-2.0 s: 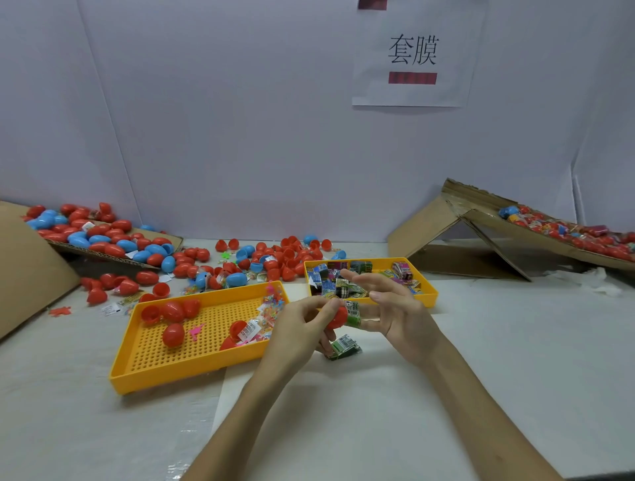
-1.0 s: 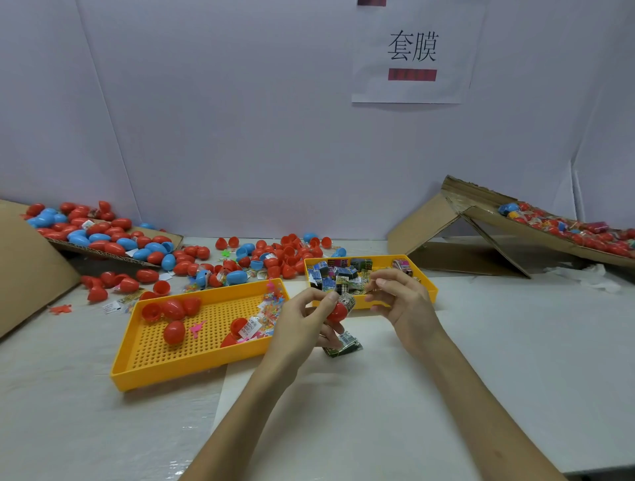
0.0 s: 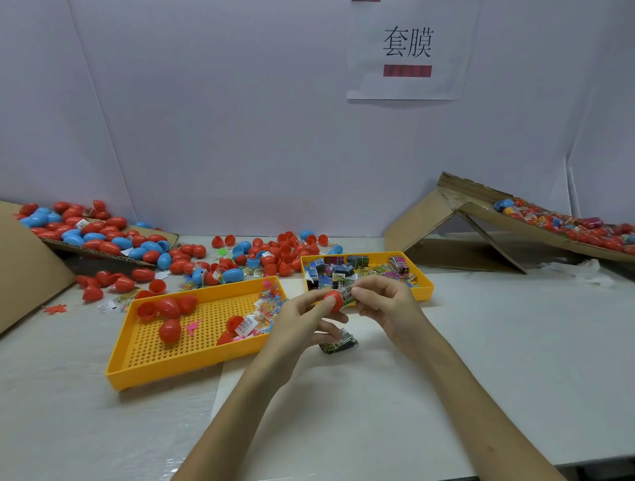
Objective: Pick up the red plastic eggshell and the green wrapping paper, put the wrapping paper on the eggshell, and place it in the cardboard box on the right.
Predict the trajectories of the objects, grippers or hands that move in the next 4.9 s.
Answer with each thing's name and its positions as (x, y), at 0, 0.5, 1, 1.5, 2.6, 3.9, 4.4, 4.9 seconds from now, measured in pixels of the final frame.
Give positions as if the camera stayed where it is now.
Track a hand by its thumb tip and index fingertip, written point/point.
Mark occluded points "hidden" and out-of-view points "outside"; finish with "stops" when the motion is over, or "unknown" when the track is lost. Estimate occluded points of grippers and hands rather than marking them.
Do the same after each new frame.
red plastic egg: (333, 300) (330, 298) (329, 298) (335, 301) (332, 300) (324, 295) stops
green printed wrapper sleeve: (346, 295) (342, 294) (341, 295) (344, 295) (340, 295) (324, 284) stops
left hand: (336, 294)/(343, 291) (332, 291)/(336, 288) (333, 291)/(335, 287) (337, 293)/(338, 288) (334, 292)/(333, 293) (320, 283)/(333, 295) (319, 281)/(332, 294) (315, 280)/(338, 291)
right hand: (351, 292)/(350, 290) (350, 295)/(348, 289) (346, 295)/(344, 283) (348, 292)/(350, 280) (347, 290)/(348, 283) (332, 301)/(334, 288) stops

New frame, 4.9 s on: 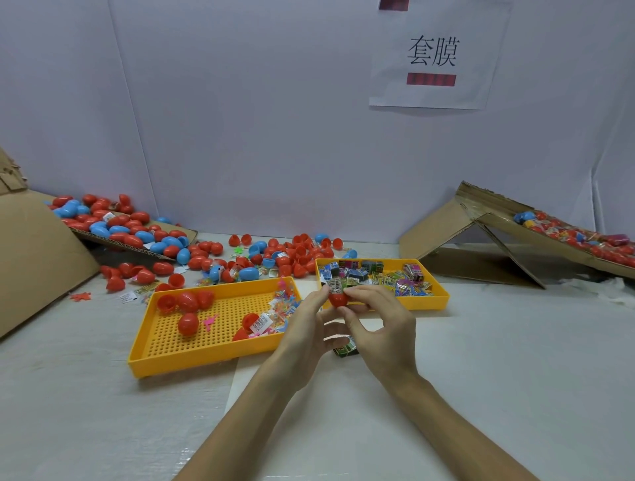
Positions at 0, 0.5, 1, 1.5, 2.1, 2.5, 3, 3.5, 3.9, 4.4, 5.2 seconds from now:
left hand: (332, 282)/(354, 295) (331, 287)/(348, 298) (337, 285)/(346, 292) (338, 288)/(357, 300) (328, 293)/(347, 300) (337, 290)/(353, 299) (333, 291)/(357, 299) (331, 291)/(359, 303) (339, 287)/(361, 298) (333, 289)/(362, 297) (328, 286)/(344, 284)

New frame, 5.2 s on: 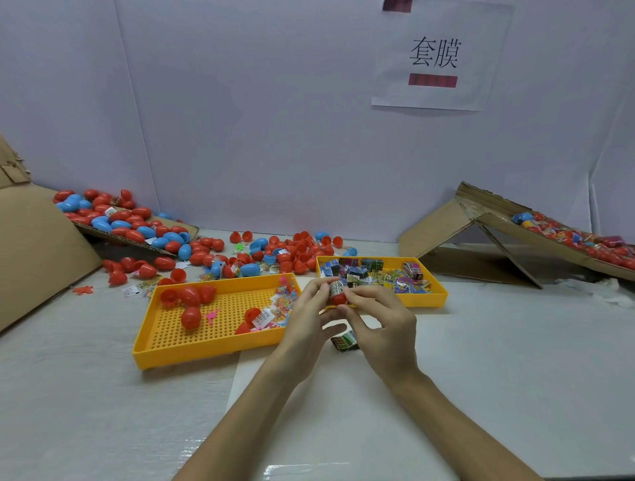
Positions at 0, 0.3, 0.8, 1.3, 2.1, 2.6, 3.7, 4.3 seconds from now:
red plastic egg: (338, 296) (335, 295) (346, 296) (346, 298) (341, 293) (344, 294) (390, 285) (504, 209)
green printed wrapper sleeve: (336, 288) (335, 286) (343, 288) (343, 290) (339, 286) (342, 287) (387, 283) (504, 207)
small stack of printed wrappers: (345, 341) (345, 341) (345, 341) (345, 341) (345, 341) (345, 341) (345, 341) (360, 338)
left hand: (330, 282)/(346, 280) (326, 283)/(344, 278) (355, 296)/(352, 278) (355, 299)/(348, 280) (348, 297)/(337, 276) (352, 292)/(348, 273) (366, 339)/(363, 309) (355, 341)/(366, 318)
right hand: (345, 305)/(349, 287) (346, 298)/(347, 286) (359, 297)/(359, 295) (359, 298)/(359, 298) (346, 305)/(345, 279) (346, 303)/(345, 284) (391, 285)/(392, 278) (455, 208)/(442, 211)

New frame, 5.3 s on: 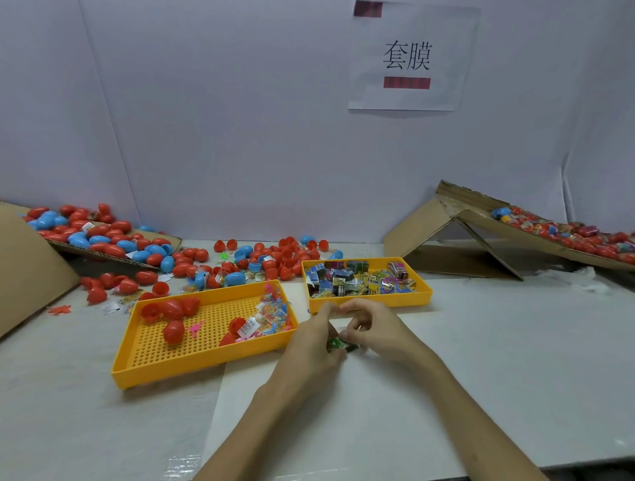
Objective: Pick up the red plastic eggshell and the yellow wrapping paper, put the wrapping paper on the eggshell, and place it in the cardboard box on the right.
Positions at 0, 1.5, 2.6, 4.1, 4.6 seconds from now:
green and yellow wrapper sleeve: (340, 343) (348, 322) (342, 317) (346, 313) (352, 294)
left hand: (345, 346)/(346, 308) (348, 316)/(356, 319) (334, 309)/(342, 318) (331, 308)/(335, 300) (259, 288)/(249, 276)
right hand: (337, 334)/(335, 309) (346, 312)/(343, 295) (344, 312)/(341, 302) (352, 307)/(339, 286) (366, 295)/(354, 277)

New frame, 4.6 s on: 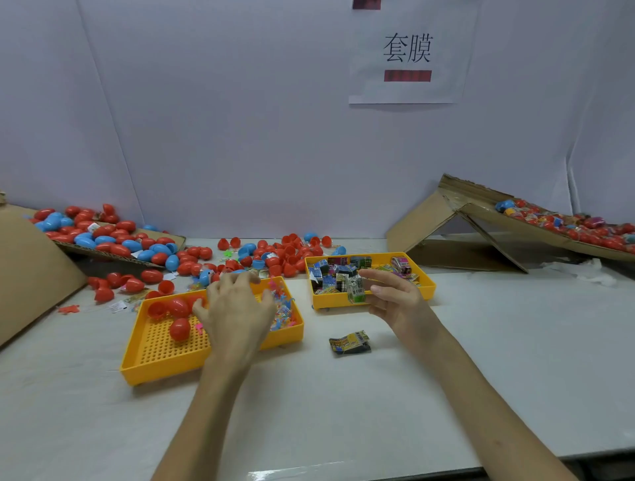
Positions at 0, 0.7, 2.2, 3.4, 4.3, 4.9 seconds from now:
red plastic egg: (180, 307) (194, 301) (334, 304) (337, 308) (330, 317) (330, 315)
green and yellow wrapper sleeve: (355, 290) (353, 293) (351, 301) (350, 303) (346, 312) (346, 311)
red half eggshell: (207, 302) (222, 299) stops
left hand: (263, 285)/(252, 273) (206, 307)/(195, 278) (346, 306)/(337, 292) (348, 308)/(338, 296) (329, 297)/(336, 303) (332, 295)/(334, 305)
right hand: (369, 290)/(356, 273) (362, 291)/(351, 277) (364, 287)/(348, 270) (355, 304)/(350, 288) (350, 310)/(347, 288) (350, 307)/(347, 287)

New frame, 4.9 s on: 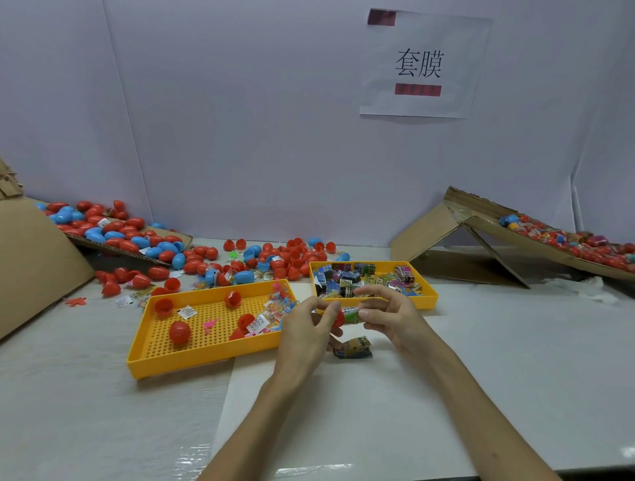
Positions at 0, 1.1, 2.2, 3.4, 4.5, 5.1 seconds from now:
green and yellow wrapper sleeve: (350, 315) (347, 312) (336, 298) stops
left hand: (337, 299)/(339, 309) (335, 298)/(339, 307) (336, 301)/(347, 307) (336, 296)/(352, 307) (335, 299)/(342, 302) (338, 298)/(340, 302)
right hand: (354, 312)/(352, 292) (354, 315)/(353, 300) (341, 315)/(342, 298) stops

